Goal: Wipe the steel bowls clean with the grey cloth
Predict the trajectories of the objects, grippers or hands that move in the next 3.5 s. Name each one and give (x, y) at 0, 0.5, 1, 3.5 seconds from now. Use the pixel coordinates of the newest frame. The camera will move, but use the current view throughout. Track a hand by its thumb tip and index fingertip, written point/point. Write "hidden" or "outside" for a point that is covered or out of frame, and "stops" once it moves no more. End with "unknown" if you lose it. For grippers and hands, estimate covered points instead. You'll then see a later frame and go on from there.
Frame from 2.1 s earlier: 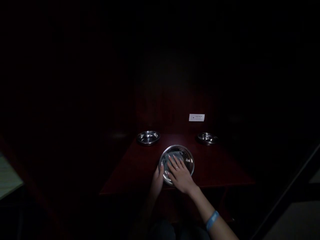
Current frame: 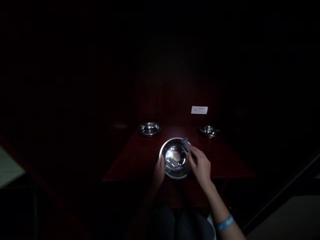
grey cloth: (186, 146) (169, 152) (172, 170) (186, 169)
right hand: (190, 154)/(187, 147) (171, 161)/(169, 152) (177, 170)/(174, 170) (195, 171)/(190, 164)

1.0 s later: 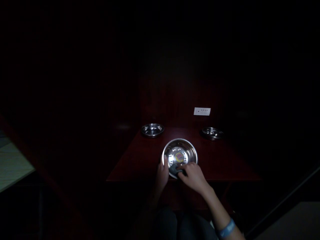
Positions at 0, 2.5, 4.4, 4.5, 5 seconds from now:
grey cloth: (175, 171) (190, 170) (172, 173) (173, 172) (193, 165)
left hand: (166, 156)/(170, 159) (166, 157)/(165, 153) (164, 157)/(163, 152) (164, 157)/(165, 152) (159, 151)/(165, 149)
right hand: (180, 172)/(177, 171) (198, 172)/(193, 165) (173, 178)/(167, 169) (175, 178)/(169, 169) (195, 161)/(191, 158)

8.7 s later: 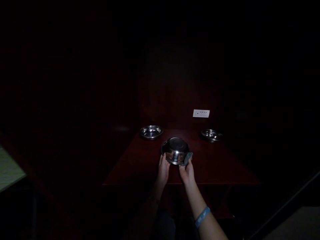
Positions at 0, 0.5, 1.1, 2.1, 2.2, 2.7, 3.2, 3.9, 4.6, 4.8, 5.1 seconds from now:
left hand: (165, 153)/(167, 151) (164, 154)/(166, 152) (164, 155)/(166, 154) (159, 155)/(163, 151) (159, 155)/(163, 151) (161, 155)/(164, 152) (163, 155)/(166, 155) (168, 154)/(172, 153) (168, 153)/(170, 151) (167, 153)/(170, 152) (163, 153)/(167, 151)

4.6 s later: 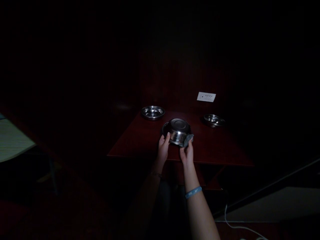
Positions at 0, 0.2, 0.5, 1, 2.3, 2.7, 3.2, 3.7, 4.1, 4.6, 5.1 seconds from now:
left hand: (169, 133)/(171, 131) (168, 133)/(170, 132) (164, 133)/(167, 132) (162, 133)/(165, 131) (162, 132)/(166, 130) (163, 132)/(166, 131) (170, 134)/(168, 128) (169, 133)/(167, 129) (163, 132)/(166, 130) (166, 132)/(167, 129) (167, 133)/(168, 131)

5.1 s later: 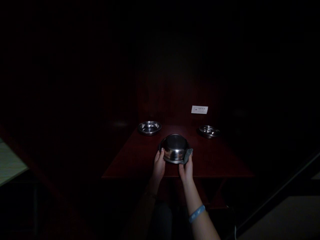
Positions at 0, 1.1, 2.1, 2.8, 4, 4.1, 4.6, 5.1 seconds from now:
grey cloth: (188, 155) (189, 156) (188, 156) (188, 156) (192, 151) (191, 150) (184, 152) (186, 152)
right hand: (190, 152)/(186, 147) (192, 152)/(184, 147) (190, 152)/(184, 147) (190, 152)/(184, 146) (195, 148)/(187, 146) (193, 147)/(185, 147) (187, 147)/(180, 151) (188, 147)/(181, 151)

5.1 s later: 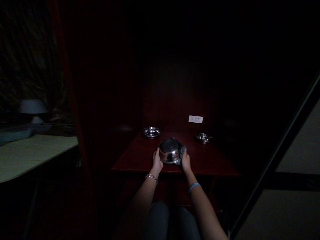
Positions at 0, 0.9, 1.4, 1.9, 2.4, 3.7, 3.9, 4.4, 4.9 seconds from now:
grey cloth: (182, 153) (185, 152) (184, 152) (188, 151) (183, 152) (187, 151) stops
right hand: (184, 148)/(178, 153) (187, 148)/(182, 148) (187, 148)/(182, 148) (191, 149)/(185, 147) (186, 148)/(181, 148) (190, 149)/(184, 147) stops

